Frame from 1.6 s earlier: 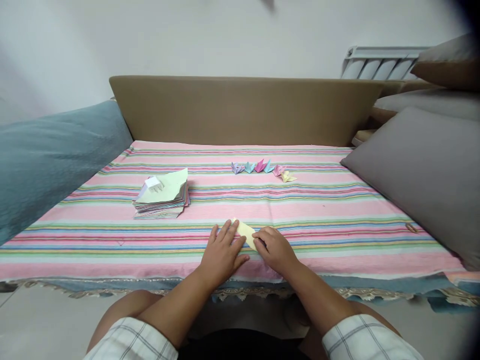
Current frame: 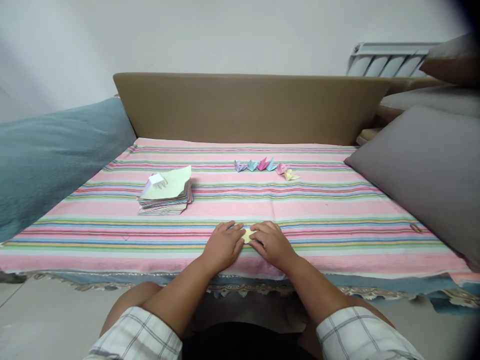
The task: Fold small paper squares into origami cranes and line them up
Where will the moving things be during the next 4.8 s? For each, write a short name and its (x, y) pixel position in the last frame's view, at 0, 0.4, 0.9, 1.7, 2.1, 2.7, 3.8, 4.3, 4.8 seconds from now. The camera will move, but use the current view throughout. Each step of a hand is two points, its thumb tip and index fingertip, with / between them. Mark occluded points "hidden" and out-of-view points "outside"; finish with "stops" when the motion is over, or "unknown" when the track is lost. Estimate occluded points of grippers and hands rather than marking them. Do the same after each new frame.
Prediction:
left hand: (241, 240)/(247, 232) (243, 238)/(249, 234) (245, 244)/(244, 242) (244, 238)/(243, 242) (244, 238)/(242, 242) (244, 237)/(240, 241) (242, 236)/(249, 235) stops

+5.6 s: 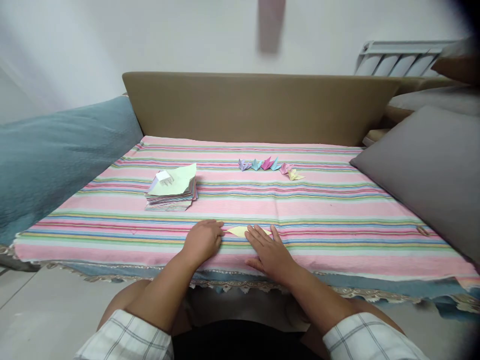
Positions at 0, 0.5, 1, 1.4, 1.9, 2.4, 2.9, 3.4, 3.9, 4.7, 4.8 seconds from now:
left hand: (218, 236)/(227, 235) (239, 253)/(250, 227) (241, 253)/(252, 232) (241, 253)/(252, 232) (245, 243)/(250, 237) (246, 234)/(248, 224) (245, 233)/(248, 226) (246, 233)/(248, 230) stops
right hand: (246, 262)/(244, 233) (248, 261)/(246, 232) (270, 242)/(270, 230) (253, 230)/(246, 229) (251, 230)/(248, 231) (251, 232)/(248, 233) (252, 232)/(249, 228) (252, 232)/(251, 231) (252, 232)/(253, 233) (263, 233)/(258, 231) (261, 233)/(257, 230)

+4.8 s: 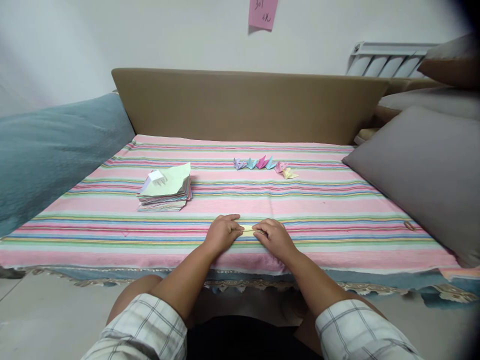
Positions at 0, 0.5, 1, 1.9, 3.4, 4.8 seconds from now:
right hand: (256, 232)/(252, 229) (253, 231)/(251, 233) (255, 233)/(250, 233) (257, 234)/(251, 235) (252, 235)/(248, 227) (247, 226)/(243, 224)

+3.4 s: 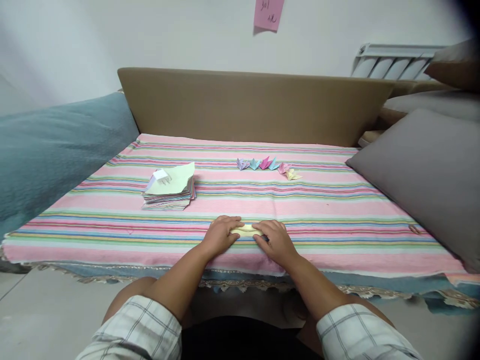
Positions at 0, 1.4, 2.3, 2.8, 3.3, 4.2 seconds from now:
right hand: (256, 236)/(251, 227) (250, 227)/(246, 225) (249, 225)/(246, 225) (249, 227)/(244, 228) (250, 226)/(247, 228) (256, 227)/(249, 228)

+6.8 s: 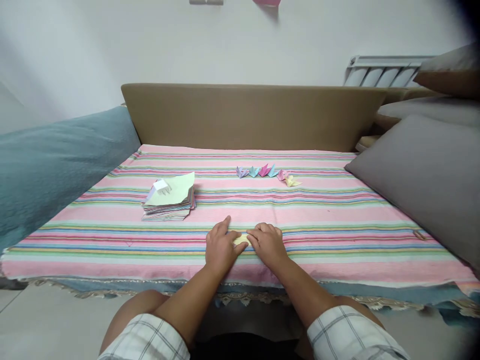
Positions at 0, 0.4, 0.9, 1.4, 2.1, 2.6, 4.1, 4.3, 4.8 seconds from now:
pale yellow partly folded paper: (244, 239) (243, 240) (244, 239) (242, 240) (252, 241) (256, 239) (249, 238) stops
left hand: (244, 243)/(240, 235) (245, 243)/(240, 236) (239, 242)/(241, 240) (232, 242)/(236, 240) (241, 255)/(252, 243) (253, 246)/(255, 241) (247, 252)/(254, 245) (243, 254)/(253, 245) (239, 246)/(241, 244)
right hand: (249, 237)/(246, 233) (249, 239)/(247, 237) (249, 241)/(248, 240) (251, 243)/(247, 244) (261, 242)/(258, 241) (261, 242)/(257, 243) (253, 263)/(249, 240) (251, 269)/(248, 242) (253, 253)/(248, 241)

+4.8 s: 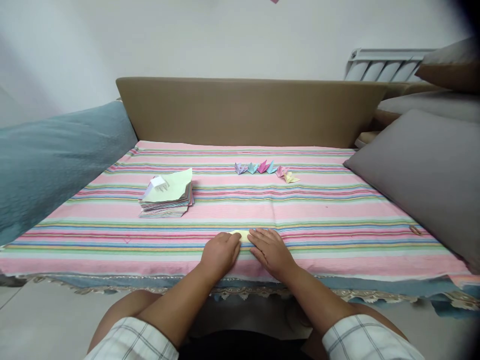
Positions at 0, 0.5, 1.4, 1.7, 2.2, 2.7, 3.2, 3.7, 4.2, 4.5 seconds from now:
pale yellow partly folded paper: (245, 236) (246, 235) (248, 238) (250, 236) (252, 237) (249, 238) (250, 236) (249, 236) (253, 237) (256, 239)
left hand: (237, 242)/(239, 240) (240, 240)/(239, 226) (242, 238)/(246, 235) (249, 238)/(251, 235) (251, 243)/(253, 242) (247, 240)/(249, 233) (247, 240)/(247, 238) (241, 240)/(247, 238) (242, 260)/(257, 242) (242, 260)/(257, 245)
right hand: (251, 249)/(246, 237) (250, 238)/(248, 226) (250, 239)/(249, 238) (256, 236)/(252, 237) (258, 235)/(254, 233) (253, 236)/(251, 234) (254, 238)/(253, 240) (256, 241)/(252, 242) (259, 252)/(251, 242) (267, 257)/(263, 244)

